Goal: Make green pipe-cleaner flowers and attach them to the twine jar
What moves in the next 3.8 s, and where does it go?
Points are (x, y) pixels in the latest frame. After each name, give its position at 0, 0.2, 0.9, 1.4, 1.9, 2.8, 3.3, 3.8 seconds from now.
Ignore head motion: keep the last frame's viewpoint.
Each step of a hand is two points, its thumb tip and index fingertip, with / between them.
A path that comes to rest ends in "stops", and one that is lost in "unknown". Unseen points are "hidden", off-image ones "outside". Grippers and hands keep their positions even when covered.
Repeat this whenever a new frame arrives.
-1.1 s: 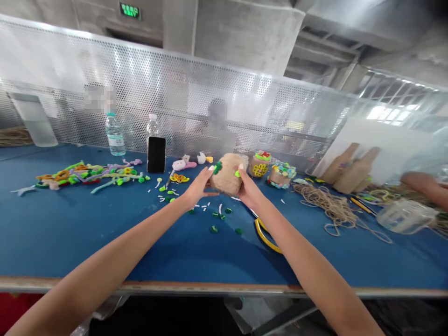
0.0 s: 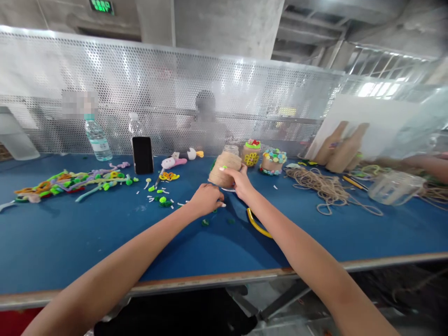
twine-wrapped jar: (224, 170) (224, 171) (223, 172) (222, 173) (215, 178) stops
dark green pipe-cleaner petal: hidden hidden hidden (196, 176) (198, 174) (202, 179) (207, 184) hidden
left hand: (226, 202)/(224, 198) (224, 201)/(224, 196) (217, 200)/(216, 194) (201, 180)/(200, 177) (201, 173)/(200, 172) (205, 175)/(204, 175) (209, 180)/(208, 178) (211, 180)/(208, 179)
right hand: (230, 164)/(231, 161) (227, 166)/(229, 163) (227, 167)/(229, 164) (226, 168)/(227, 165) (217, 172)/(219, 166) (212, 178)/(217, 163) (215, 172)/(214, 164) (215, 173)/(214, 164)

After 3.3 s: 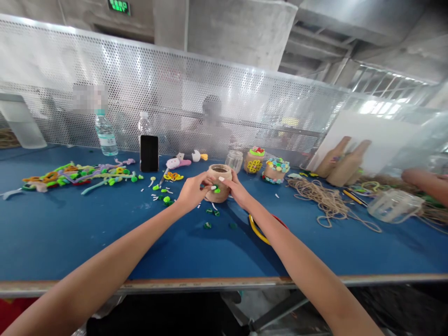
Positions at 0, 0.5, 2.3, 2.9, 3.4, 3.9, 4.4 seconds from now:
dark green pipe-cleaner petal: (216, 213) (216, 213) (216, 206) (215, 188) stops
left hand: (215, 183)/(214, 181) (217, 183)/(214, 182) (223, 211)/(220, 208) (220, 191)/(215, 190) (216, 184)/(214, 184) stops

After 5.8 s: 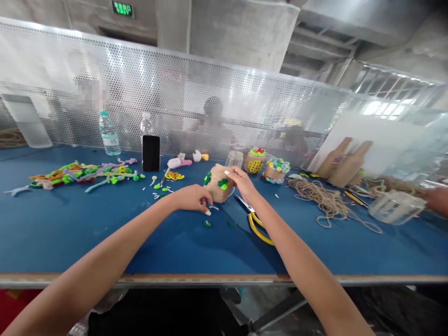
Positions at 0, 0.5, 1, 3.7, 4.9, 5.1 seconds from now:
twine-wrapped jar: (219, 184) (221, 183) (223, 182) (231, 174) (229, 181) (228, 182)
thin white tape roll: hidden (231, 194) (231, 194) (221, 193) (198, 183) (198, 183)
dark green pipe-cleaner petal: (209, 208) (210, 201) (217, 188) hidden hidden hidden
dark green pipe-cleaner petal: (232, 224) (232, 224) (232, 224) (232, 224) (226, 218) (226, 216)
left hand: (214, 207)/(209, 206) (215, 206)/(212, 205) (221, 185)/(218, 191) (223, 205)/(223, 200) (228, 216)/(226, 214) (227, 212)/(225, 210)
right hand: (225, 170)/(222, 170) (229, 169)/(227, 170) (230, 168)/(228, 168) (247, 162)/(244, 164) unknown

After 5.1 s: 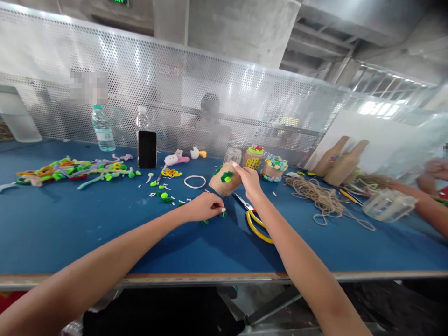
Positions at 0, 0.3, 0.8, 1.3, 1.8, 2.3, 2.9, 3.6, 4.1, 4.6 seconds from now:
twine-wrapped jar: (226, 179) (227, 182) (226, 187) stops
dark green pipe-cleaner petal: (223, 214) (217, 191) (218, 185) (218, 187) (218, 185) hidden hidden hidden hidden hidden
dark green pipe-cleaner petal: (205, 222) (205, 222) (205, 222) (205, 222) (205, 222) (205, 222) (205, 222) (205, 222) (215, 202) (215, 188)
left hand: (225, 210)/(222, 208) (219, 189)/(215, 188) (218, 196)/(213, 196) (221, 200)/(214, 199) (222, 197)/(220, 195) (214, 203)/(223, 195) (212, 201)/(224, 195) (215, 206)/(209, 211) (211, 202)/(214, 204) (215, 187)/(214, 189)
right hand: (234, 165)/(234, 167) (231, 165)/(232, 164) (226, 167)/(228, 169) (223, 167)/(225, 170) (224, 167)/(225, 168) (224, 167)/(226, 167) (225, 167)/(225, 166) (224, 170)/(222, 169) (225, 167)/(224, 167) (226, 167)/(226, 169)

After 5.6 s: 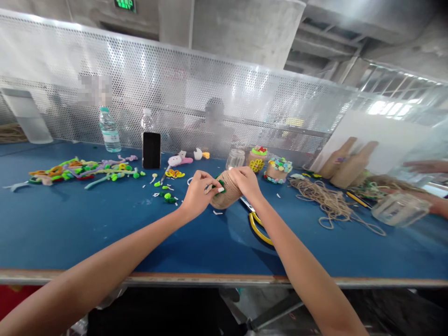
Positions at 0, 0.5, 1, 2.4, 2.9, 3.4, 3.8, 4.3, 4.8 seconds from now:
left hand: (218, 188)/(221, 188) (213, 179)/(210, 178) (229, 195)/(220, 173) (222, 208)/(207, 175) (219, 197)/(228, 187) (222, 208)/(218, 164) (208, 184)/(207, 157) (227, 199)/(218, 168) (194, 162)/(190, 146)
right hand: (226, 167)/(228, 169) (229, 167)/(229, 167) (229, 168)/(227, 168) (237, 174)/(230, 174) (235, 174)/(226, 171) (236, 170)/(229, 176) (238, 172)/(231, 172) (237, 167)/(231, 168) (229, 172)/(227, 172)

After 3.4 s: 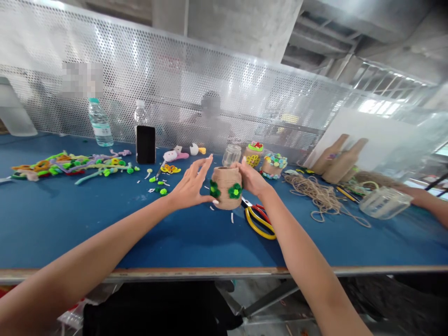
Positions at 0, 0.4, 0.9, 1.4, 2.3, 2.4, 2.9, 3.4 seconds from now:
twine-wrapped jar: (227, 188) (230, 187) (231, 185) (225, 187) (216, 186) stops
dark green pipe-cleaner petal: hidden (180, 201) (180, 201) (180, 201) (182, 198) (182, 201) (188, 213) (188, 213)
left hand: (219, 203)/(216, 159) (205, 179)/(204, 152) (225, 194)/(216, 162) (191, 157)/(186, 140) (185, 199)/(184, 201) (185, 202)/(184, 203) (189, 199)/(191, 197) (191, 175)/(191, 171)
right hand: (233, 165)/(226, 171) (235, 167)/(228, 167) (234, 162)/(229, 163) (226, 167)/(224, 167) (220, 163)/(220, 174) (226, 158)/(225, 168) (255, 210)/(255, 201) (223, 185)/(218, 174)

